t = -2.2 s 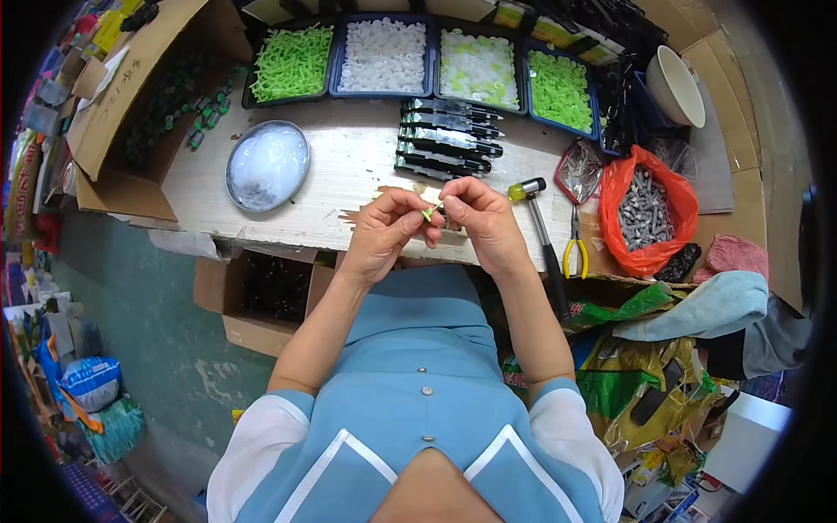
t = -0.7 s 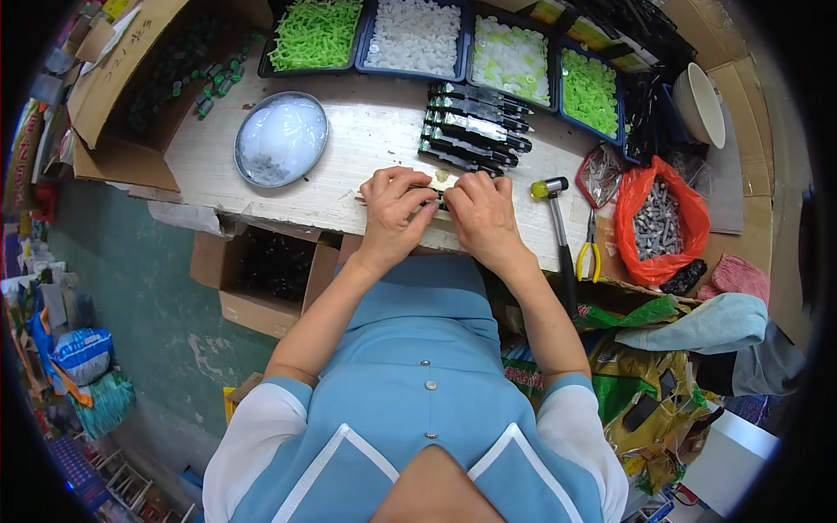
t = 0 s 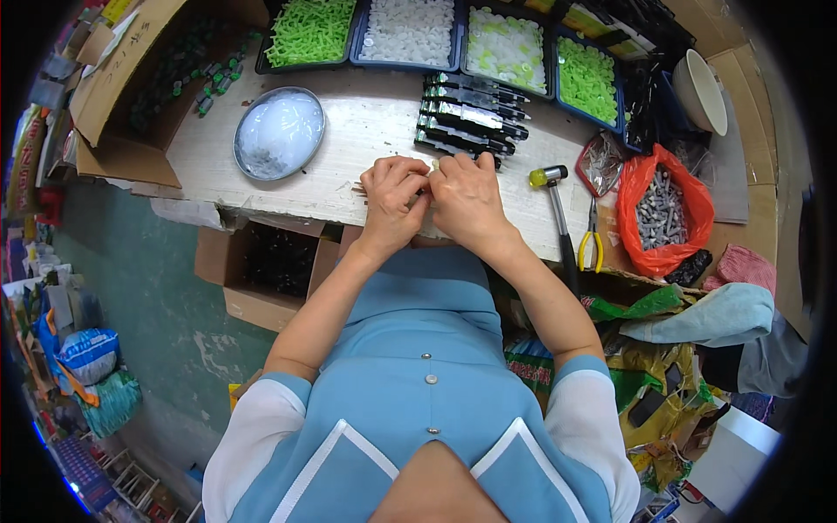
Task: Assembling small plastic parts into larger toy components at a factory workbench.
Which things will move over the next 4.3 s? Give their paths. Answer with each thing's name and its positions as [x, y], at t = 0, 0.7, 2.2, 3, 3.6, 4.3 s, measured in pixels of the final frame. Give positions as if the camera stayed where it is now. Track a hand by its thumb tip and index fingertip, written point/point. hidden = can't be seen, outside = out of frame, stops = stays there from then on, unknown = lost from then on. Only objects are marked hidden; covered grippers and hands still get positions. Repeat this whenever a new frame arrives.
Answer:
green plastic rod: hidden hidden hidden [254, 101] [255, 125] [259, 156]
left hand: [428, 197]/[429, 189] [431, 197]/[431, 180] [273, 59]/[278, 50] [243, 103]/[245, 98] [255, 158]/[259, 152] [252, 155]/[256, 146]
right hand: [439, 199]/[438, 188] [567, 161]/[567, 157] [652, 202]/[660, 197] [636, 232]/[645, 225] [644, 215]/[649, 210] [566, 203]/[570, 193]

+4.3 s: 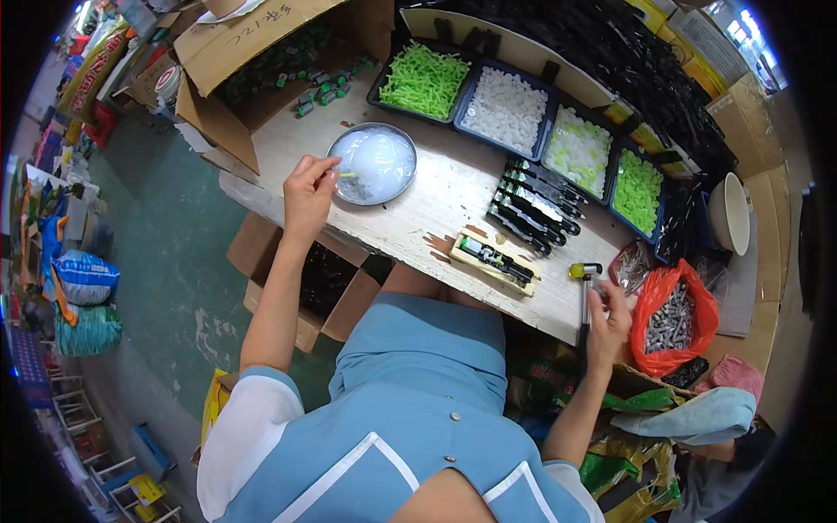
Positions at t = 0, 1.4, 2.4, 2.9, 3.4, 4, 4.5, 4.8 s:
green plastic rod: [345, 175] [497, 262] [495, 272] [510, 261] [500, 259] stops
gray plastic sleeve: [598, 284] [512, 272] [507, 279] [525, 271] [515, 266] stops
left hand: [340, 172]/[346, 165] [489, 258]/[493, 254] [487, 271]/[495, 263] [484, 262]/[490, 242] [487, 262]/[494, 244] [487, 263]/[492, 251] [487, 260]/[488, 259] [484, 261]/[486, 259]
right hand: [592, 294]/[598, 285] [515, 286]/[522, 271] [509, 291]/[515, 275] [531, 282]/[535, 268] [522, 276]/[523, 263] [519, 279]/[518, 266] [527, 284]/[521, 272] [522, 285]/[512, 275]

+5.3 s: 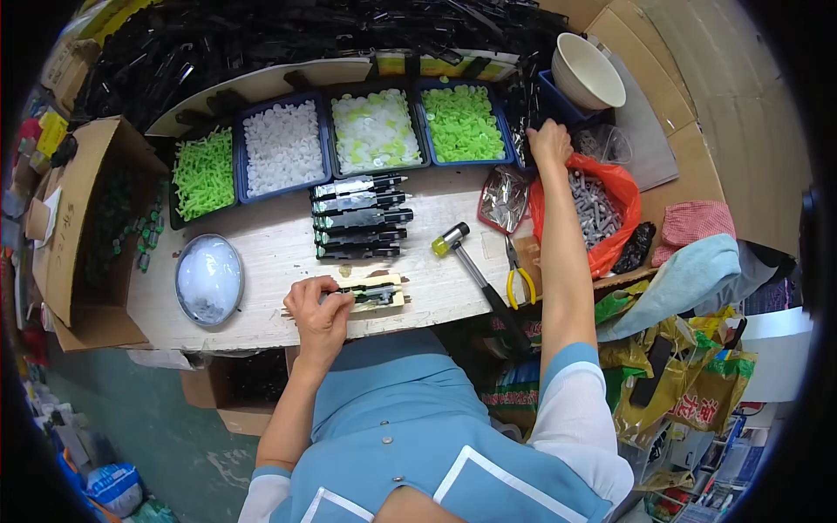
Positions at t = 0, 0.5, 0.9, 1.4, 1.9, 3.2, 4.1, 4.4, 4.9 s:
yellow-faced mallet with black handle: [479, 277] [479, 277] [479, 277] [479, 277] [479, 277] [479, 277] [477, 272] [450, 313] [442, 308]
black toy housing cover: hidden [518, 114] [348, 239] [334, 293] [332, 283] [331, 298] [353, 296] stops
left hand: [348, 303]/[349, 301] [345, 303]/[342, 295] [339, 279]/[341, 251] [321, 298]/[323, 275] [323, 304]/[314, 278] [322, 307]/[310, 281] [321, 306]/[354, 288] [318, 305]/[355, 290] [335, 307]/[353, 291]
right hand: [531, 130]/[543, 126] [516, 140]/[509, 128] [370, 272]/[369, 250] [363, 295]/[353, 273] [365, 287]/[362, 267] [358, 302]/[353, 280] [465, 260]/[470, 243] [415, 300]/[414, 285] [398, 294]/[404, 284]

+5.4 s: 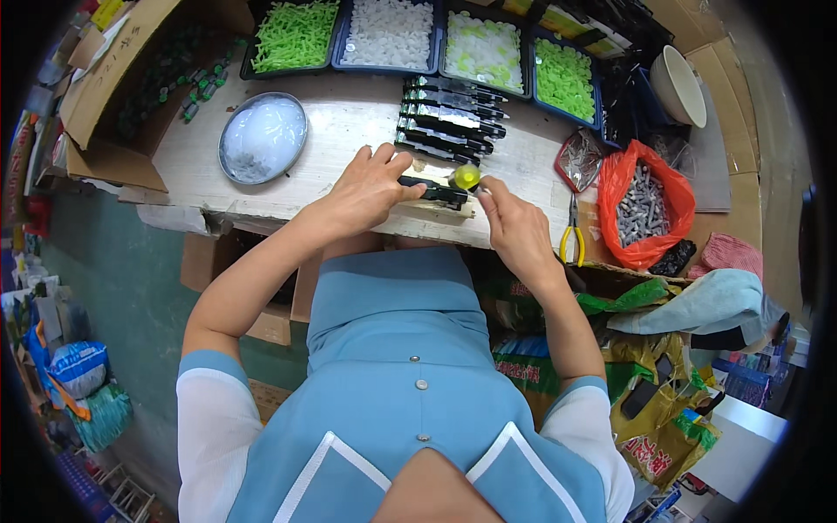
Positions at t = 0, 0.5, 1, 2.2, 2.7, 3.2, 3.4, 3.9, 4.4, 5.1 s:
yellow-faced mallet with black handle: [515, 231] [489, 208] [482, 193] [548, 206] [541, 216] stops
black toy housing base: [434, 197] [434, 197] [434, 197] [476, 99] stops
black toy housing cover: [434, 191] [434, 191] [434, 191] [477, 94] stops
black toy housing base: hidden hidden hidden hidden hidden hidden [454, 98] [418, 186] [414, 187] [407, 188]
gray and green cylindrical cap: hidden hidden hidden hidden hidden hidden [201, 106] [198, 164] [200, 171] [203, 181]
left hand: [386, 196]/[417, 187] [384, 192]/[410, 151] [413, 230]/[430, 203] [459, 98]/[472, 90] [339, 93]/[336, 76] [201, 113]/[193, 105] [208, 110]/[198, 97] [212, 161]/[197, 145] [208, 169]/[202, 158] [210, 183]/[202, 173]
right hand: [480, 199]/[484, 190] [450, 186]/[454, 182] [436, 162]/[439, 159] [539, 154]/[540, 137] outside outside [499, 117]/[481, 101] [435, 207]/[419, 180] [405, 207]/[391, 179] [430, 199]/[423, 191]

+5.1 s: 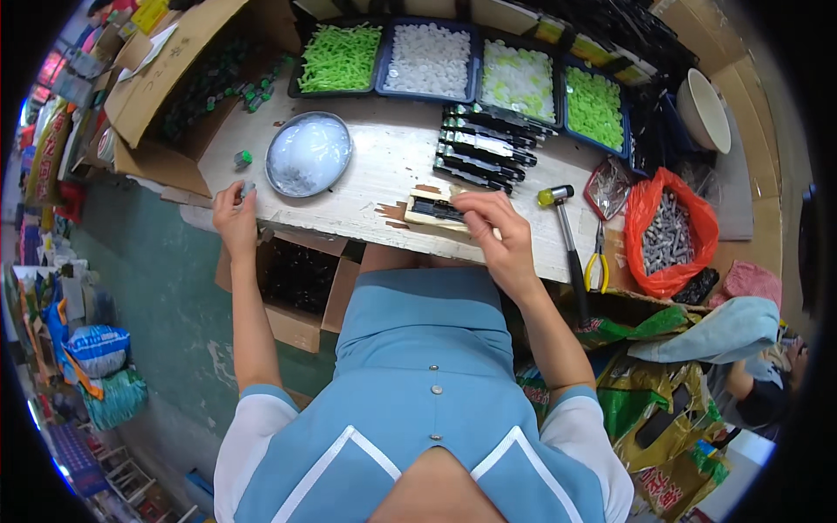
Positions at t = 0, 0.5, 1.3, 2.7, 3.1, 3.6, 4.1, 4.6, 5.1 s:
black toy housing base: [441, 211] [460, 212] stops
gray and green cylindrical cap: [246, 190] [421, 199] [415, 204] [420, 207] [420, 207] hidden hidden hidden hidden
small white gear: hidden hidden hidden hidden [420, 98] [446, 202] [454, 217] [446, 209] [446, 208]
left hand: [253, 192]/[246, 181] [419, 210]/[428, 193] [413, 198]/[409, 196] [425, 54]/[427, 56] [415, 99]/[422, 94] [446, 207]/[453, 185] [453, 222]/[459, 186] [444, 216]/[452, 198] [444, 213]/[450, 200]
right hand: [462, 221]/[455, 213] [727, 307]/[665, 436] [723, 301]/[666, 426] [604, 177]/[604, 173] [614, 189]/[615, 186] [532, 194]/[528, 188] [468, 209]/[462, 207] [466, 209]/[465, 206] [454, 209]/[457, 204]

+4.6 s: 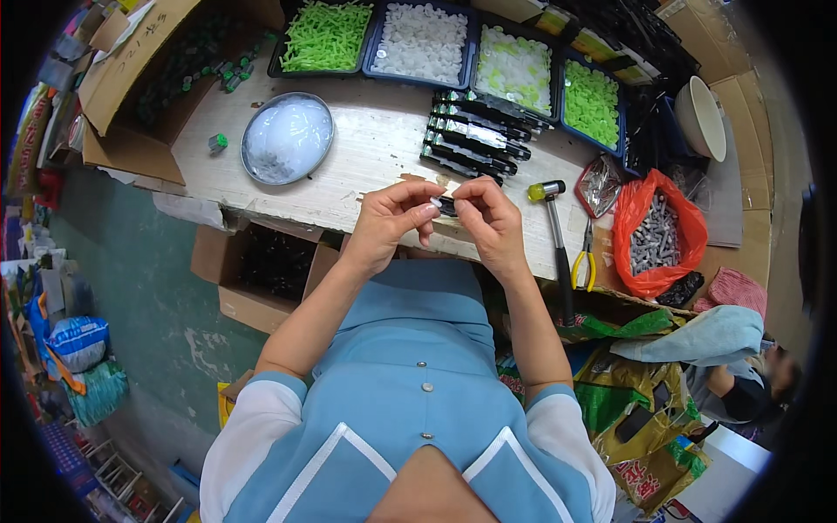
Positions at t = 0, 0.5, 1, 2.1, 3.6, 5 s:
left hand: [433, 210]/[443, 192] [434, 207]/[440, 193] [420, 197]/[423, 182] [422, 201]/[419, 187] [464, 198]/[473, 190] [426, 218]/[435, 195]
right hand: [457, 204]/[456, 200] [444, 203]/[447, 198] [437, 199]/[436, 195] [470, 194]/[473, 191] [496, 194]/[496, 192] [449, 212]/[448, 204]

